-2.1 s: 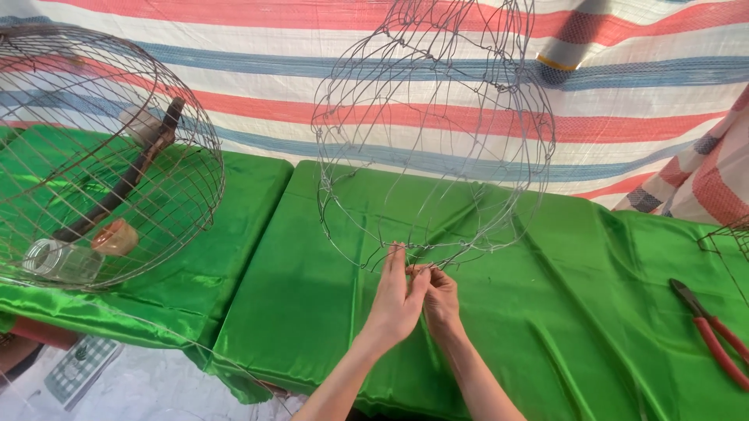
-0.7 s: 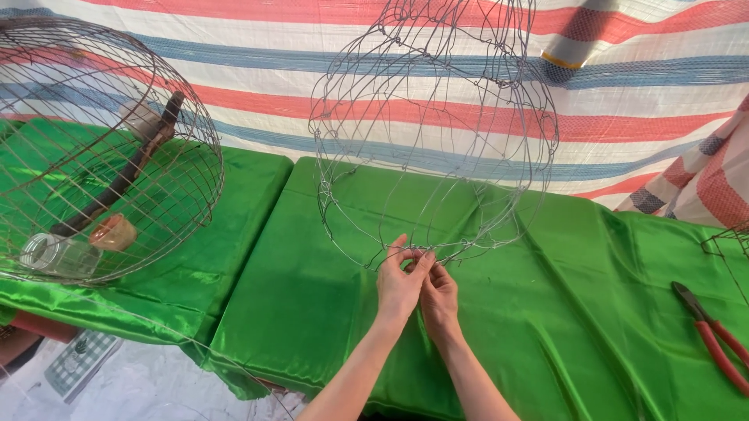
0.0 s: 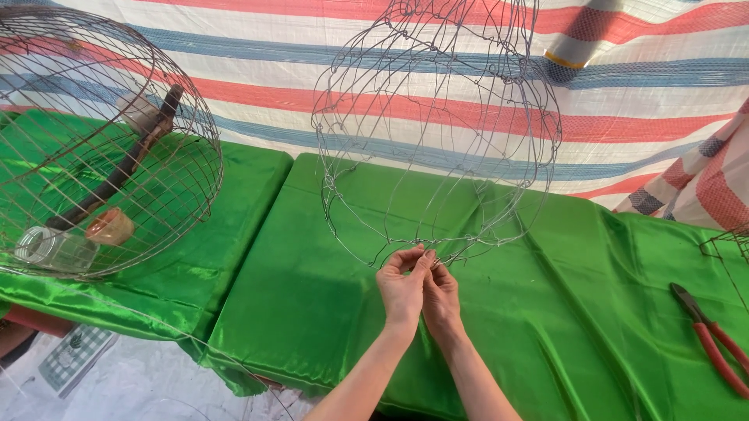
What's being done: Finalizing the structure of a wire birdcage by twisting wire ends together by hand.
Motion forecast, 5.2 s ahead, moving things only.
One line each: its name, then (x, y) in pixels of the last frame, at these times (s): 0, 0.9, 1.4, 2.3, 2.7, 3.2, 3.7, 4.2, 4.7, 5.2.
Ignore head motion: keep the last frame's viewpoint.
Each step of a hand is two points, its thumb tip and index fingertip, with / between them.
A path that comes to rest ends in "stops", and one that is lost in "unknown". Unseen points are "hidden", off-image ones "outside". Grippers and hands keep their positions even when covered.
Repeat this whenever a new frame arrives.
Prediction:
left hand: (444, 261)/(436, 249) (425, 253)/(435, 257) (428, 244)/(435, 251) (425, 246)/(428, 245) (416, 269)/(426, 240) (422, 260)/(425, 253) (423, 257)/(421, 253) (422, 254)/(423, 248) (423, 255)/(424, 250) (427, 258)/(441, 258)
right hand: (422, 257)/(417, 259) (435, 268)/(430, 259) (447, 259)/(440, 246) (450, 260)/(432, 239) (424, 261)/(424, 253) (428, 262)/(462, 250) (428, 263)/(452, 245) (429, 261)/(427, 252) (431, 262)/(429, 258) (432, 265)/(430, 260)

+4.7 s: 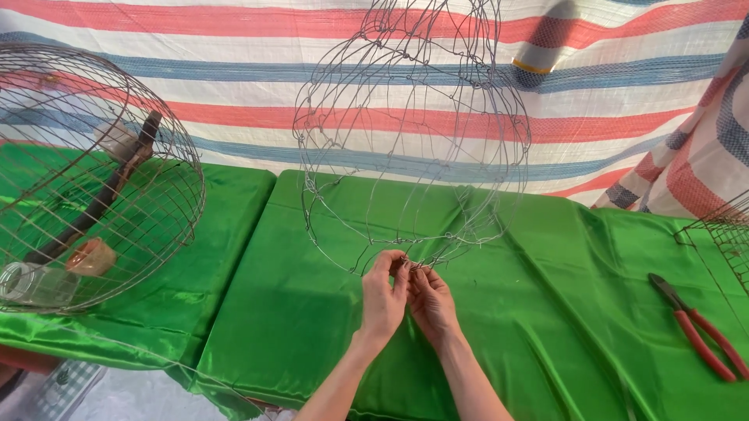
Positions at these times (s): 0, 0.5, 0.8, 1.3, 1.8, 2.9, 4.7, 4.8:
unfinished silver wire birdcage frame: (413, 137) (413, 138) (414, 138) (415, 140) (418, 140) (421, 148) (468, 212) (462, 211)
left hand: (407, 264)/(408, 259) (410, 267)/(425, 266) (410, 265)/(426, 263) (408, 266)/(422, 253) (414, 281)/(409, 248) (365, 297)/(360, 285) (285, 236)/(268, 219) (292, 222)/(278, 205)
right hand: (417, 270)/(415, 266) (418, 273)/(416, 268) (419, 272)/(418, 269) (423, 270)/(419, 258) (435, 269)/(424, 261) (588, 112)/(576, 105) outside outside

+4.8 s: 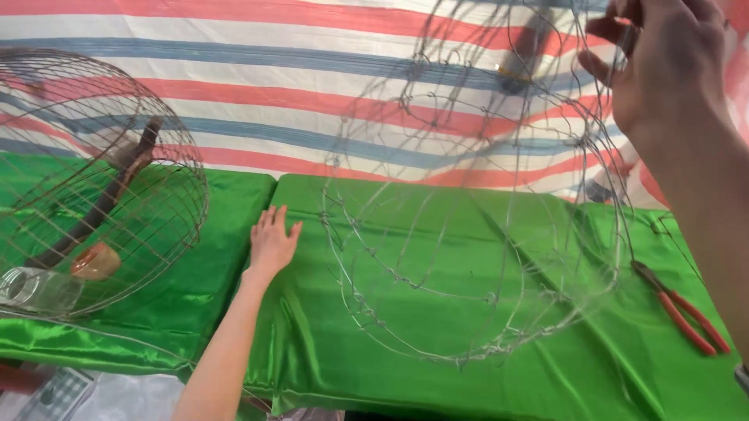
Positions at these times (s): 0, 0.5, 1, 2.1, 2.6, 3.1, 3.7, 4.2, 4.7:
left hand: (299, 222)/(284, 207) (304, 232)/(284, 209) (299, 177)/(300, 162) (348, 164)/(356, 162) (347, 162)/(352, 154) (346, 164)/(353, 156) (339, 176)/(339, 158) (342, 205)/(338, 173) (335, 210)/(334, 179)
right hand: outside (600, 54)/(571, 84) (612, 122)/(608, 93) (596, 172)/(583, 154) (594, 165)/(580, 149) (586, 173)/(577, 154) (646, 202)/(610, 194) (610, 190)/(584, 179) (623, 201)/(594, 196)

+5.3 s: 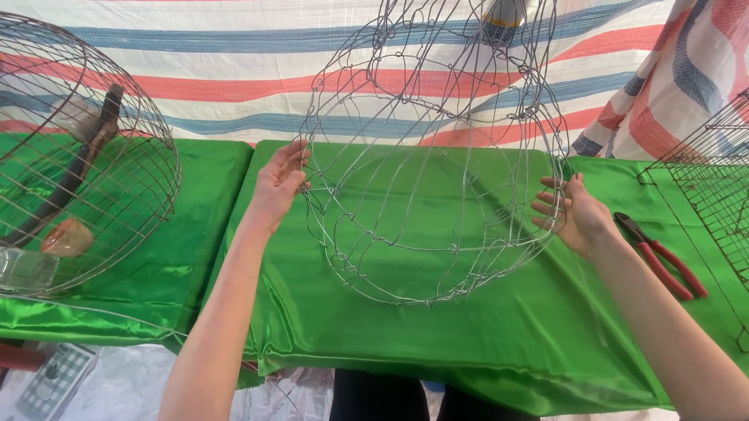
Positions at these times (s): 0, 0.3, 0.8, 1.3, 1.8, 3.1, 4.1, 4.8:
unfinished silver wire birdcage frame: (435, 152) (435, 151) (432, 162) (426, 167) (426, 160) (437, 165) (438, 150) (442, 155)
left hand: (304, 177)/(307, 143) (304, 176)/(305, 142) (308, 173)/(305, 146) (301, 171)/(306, 156) (301, 169)/(311, 163) (307, 171)/(310, 149) (324, 215)/(316, 197) (316, 219)/(324, 219)
right hand: (582, 178)/(547, 182) (569, 176)/(539, 183) (550, 136)/(526, 153) (502, 100)/(466, 122) (485, 100)/(450, 132) (558, 99)/(518, 123) (592, 49)/(601, 16) (535, 26)/(527, 51)

